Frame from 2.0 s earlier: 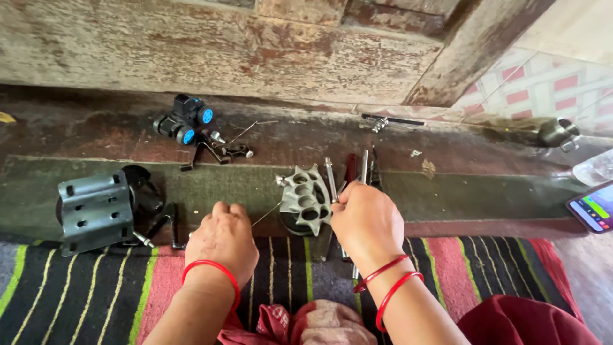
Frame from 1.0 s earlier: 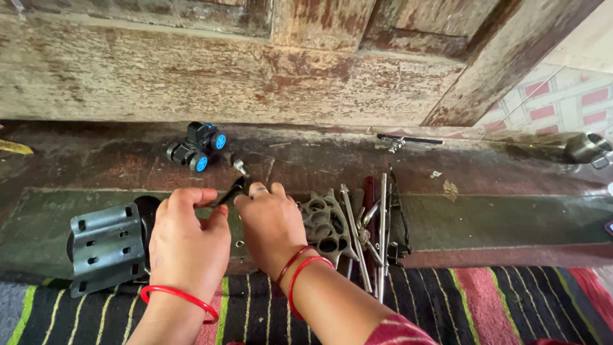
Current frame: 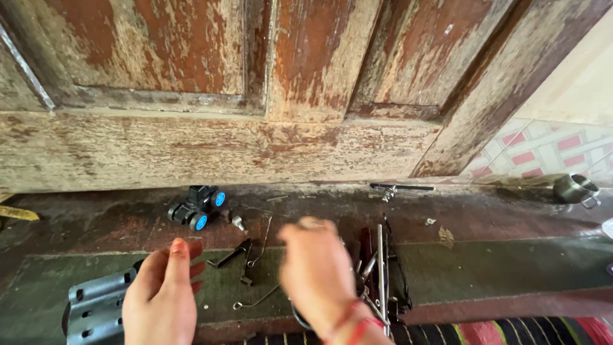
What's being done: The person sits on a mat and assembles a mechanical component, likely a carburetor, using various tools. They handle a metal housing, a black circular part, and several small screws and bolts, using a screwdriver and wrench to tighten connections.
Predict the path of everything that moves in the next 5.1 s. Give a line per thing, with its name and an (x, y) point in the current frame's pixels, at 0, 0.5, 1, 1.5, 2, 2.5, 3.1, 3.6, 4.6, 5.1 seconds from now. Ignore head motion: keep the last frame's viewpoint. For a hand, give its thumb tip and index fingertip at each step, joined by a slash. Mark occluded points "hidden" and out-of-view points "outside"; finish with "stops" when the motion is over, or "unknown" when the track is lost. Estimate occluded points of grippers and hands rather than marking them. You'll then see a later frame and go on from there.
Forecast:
bunch of small black levers: (236, 259) (231, 275) (197, 283) (192, 286) (199, 287) (190, 292) (194, 287) (191, 284) (266, 293) (299, 283)
small silver knob bolt: (239, 223) (239, 223) (239, 223) (217, 252) (196, 280) (175, 307) (179, 301) (174, 298) (255, 302) hidden
thin wire with looped end: (257, 301) (257, 301) (257, 301) (257, 301) (257, 301) (257, 301) (257, 301) (293, 289) (349, 271) hidden
left hand: (177, 247)/(194, 249) (175, 249)/(189, 252) (167, 271)/(176, 269) (172, 263)/(180, 269) (167, 270)/(180, 276) (165, 273)/(174, 278) (175, 259)/(184, 266) (170, 258)/(179, 266) (245, 257)/(263, 274) (277, 250)/(299, 261)
right hand: (299, 257)/(287, 241) (256, 279)/(252, 263) (229, 267)/(229, 253) (233, 245)/(230, 235) (260, 236)/(255, 230) (215, 243)/(212, 226) (274, 286)/(252, 263) (273, 279)/(259, 274) (365, 267)/(363, 263) (307, 293)/(312, 277)

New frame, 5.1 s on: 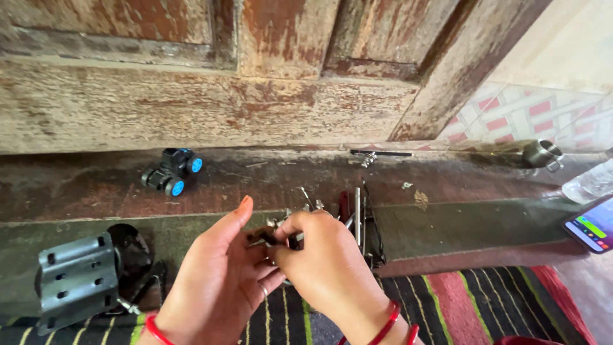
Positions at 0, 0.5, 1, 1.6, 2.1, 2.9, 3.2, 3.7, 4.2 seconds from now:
slotted metal mounting plate: (78, 281) (78, 281) (78, 281) (78, 281) (78, 281) (78, 281) (78, 281) (78, 281) (117, 249)
bunch of small black levers: (268, 240) (307, 241) (294, 240) (315, 235) (323, 227) hidden hidden hidden hidden
black angled lever: (153, 283) (153, 283) (153, 283) (153, 283) (153, 283) (184, 253) (314, 206) hidden hidden
left hand: (246, 209)/(270, 219) (285, 251)/(291, 235) (287, 241)/(283, 225) (302, 222)/(299, 221) (308, 218)/(308, 217) (200, 259)/(181, 244) (311, 225)/(307, 190) (136, 264)/(48, 228) (168, 257)/(77, 225)
right hand: (277, 249)/(282, 234) (309, 238)/(312, 239) (344, 234)/(348, 234) (338, 251)/(353, 255) (349, 224)/(340, 224) (328, 214)/(333, 214) (321, 213)/(308, 209) (345, 230)/(350, 227) (329, 200)/(337, 202)

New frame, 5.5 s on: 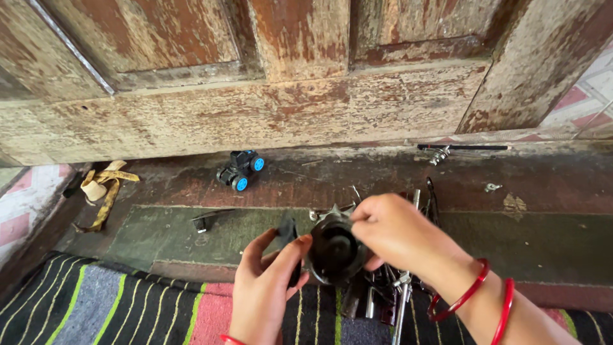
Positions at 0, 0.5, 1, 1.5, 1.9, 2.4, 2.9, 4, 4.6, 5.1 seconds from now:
slotted metal mounting plate: (289, 245) (297, 242) (333, 235) (295, 250) (320, 235) (355, 221) (356, 210) hidden hidden hidden
black round cup housing: (336, 250) (357, 236) hidden hidden hidden (336, 235) stops
glossy black metal disc: hidden hidden (357, 208) (359, 221) hidden hidden hidden (344, 201) stops
black round-headed bracket with screw: (205, 221) (205, 221) (205, 221) (205, 221) (205, 221) (205, 221) (219, 222) (354, 224) stops
thin dark metal rod: hidden hidden hidden hidden hidden (276, 240) (276, 240) hidden (287, 248) (262, 234)
left hand: (296, 239)/(276, 231) (322, 240)/(276, 234) (298, 239)/(301, 235) (268, 244)/(264, 248) (288, 237)/(286, 235) (262, 240)/(265, 224) (211, 230)/(206, 214) (296, 221)/(292, 214) (272, 247)/(263, 250) (271, 245)/(258, 247)
right hand: (355, 225)/(352, 229) (378, 220)/(378, 202) (343, 206)/(345, 212) (357, 195)/(365, 196) (356, 203)/(362, 197) (372, 229)/(383, 211) (375, 236)/(383, 217) (356, 221)/(348, 209) (360, 206)/(357, 194) (361, 209)/(358, 197)

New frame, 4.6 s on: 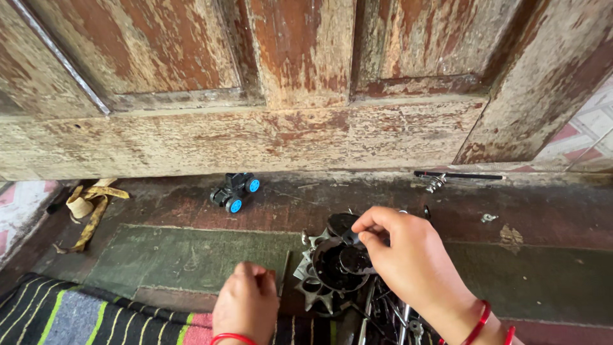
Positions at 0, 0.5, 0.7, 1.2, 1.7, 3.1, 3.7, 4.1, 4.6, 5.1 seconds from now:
slotted metal mounting plate: hidden hidden hidden hidden hidden (341, 231) (248, 275) (239, 278) (257, 275) (257, 275)
glossy black metal disc: (342, 225) (342, 225) (342, 225) (342, 225) (342, 225) (342, 225) (342, 225) (342, 225) (332, 230) (321, 202)
black round-headed bracket with screw: (354, 253) (355, 257) (355, 256) (349, 265) (325, 234) (229, 264) (228, 264) (228, 263) (227, 263) (215, 263)
thin dark metal rod: (284, 273) (260, 258) (250, 252) (251, 254) (248, 245) stops
left hand: (269, 272)/(260, 275) (268, 270)/(254, 272) (246, 267)/(232, 267) (252, 268)/(240, 253) (247, 269)/(242, 252) (247, 263)/(224, 245) (216, 260)/(198, 237) (226, 261)/(204, 246) (236, 274)/(216, 248) (274, 269)/(223, 233)
right hand: (363, 235)/(359, 223) (364, 238)/(360, 226) (362, 239)/(360, 229) (348, 286)/(343, 250) (334, 246)/(348, 224) (348, 262)/(360, 216) (223, 258)/(258, 242) (246, 261)/(256, 255) (324, 272)/(343, 228) (329, 205)/(337, 203)

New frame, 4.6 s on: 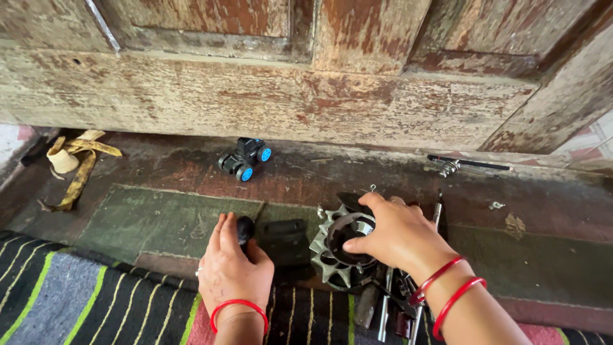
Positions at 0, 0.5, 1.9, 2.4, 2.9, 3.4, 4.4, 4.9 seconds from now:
black round cup housing: (351, 238) (351, 238) (263, 226) (263, 237) (258, 241) (258, 239) (249, 232) (249, 240)
glossy black metal disc: (354, 202) (354, 173) (260, 217) stops
left hand: (251, 241)/(229, 213) (298, 238)/(243, 197) (243, 229)/(218, 205) (274, 233)/(227, 209) (265, 223)/(231, 210) (266, 224)/(235, 215) (245, 224)/(230, 209) (254, 231)/(227, 213)
right hand: (349, 244)/(365, 201) (365, 176)/(371, 175) (270, 245)/(283, 202) (355, 236)/(348, 221) (403, 234)/(399, 233) (401, 234)/(401, 230) (277, 226)/(281, 219) (262, 237)/(277, 234)

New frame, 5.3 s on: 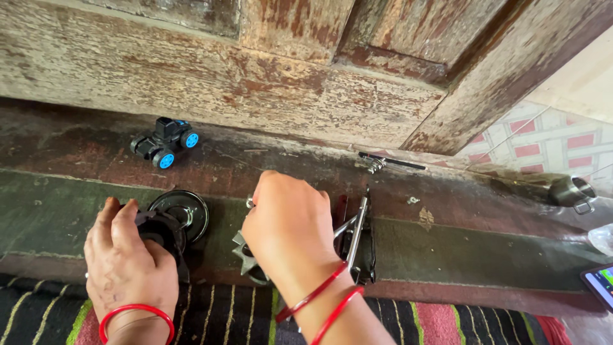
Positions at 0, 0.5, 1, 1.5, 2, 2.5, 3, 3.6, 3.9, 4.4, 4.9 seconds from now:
spiked grey metal piece with holes: (245, 254) (245, 254) (245, 254) (245, 254) (245, 254) (238, 225) (231, 228) (167, 250) (180, 226) (191, 232) (196, 242)
flat silver half-round plate: hidden hidden hidden hidden hidden hidden hidden (246, 223) (246, 223) (242, 229) (216, 212)
black round cup housing: (158, 237) (144, 228) (149, 236) (147, 232) (151, 233) (148, 233) (148, 232) (139, 232) (135, 233) (143, 231) (143, 233)
left hand: (145, 240)/(131, 204) (164, 220)/(134, 206) (172, 219)/(130, 205) (169, 218)/(126, 206) (152, 217)/(126, 202) (186, 224)/(124, 204) (184, 224)/(123, 203) (117, 225)/(89, 202) (169, 221)/(98, 200) (181, 227)/(115, 198) (170, 219)/(119, 201)
right hand: (264, 206)/(260, 202) (167, 237)/(177, 238) (295, 237)/(300, 215) (284, 273)/(298, 240) (198, 280)/(203, 228) (228, 289)/(236, 232) (224, 269)/(237, 224) (171, 305)/(168, 230) (201, 269)/(183, 224) (242, 240)/(268, 221) (243, 207)/(245, 210)

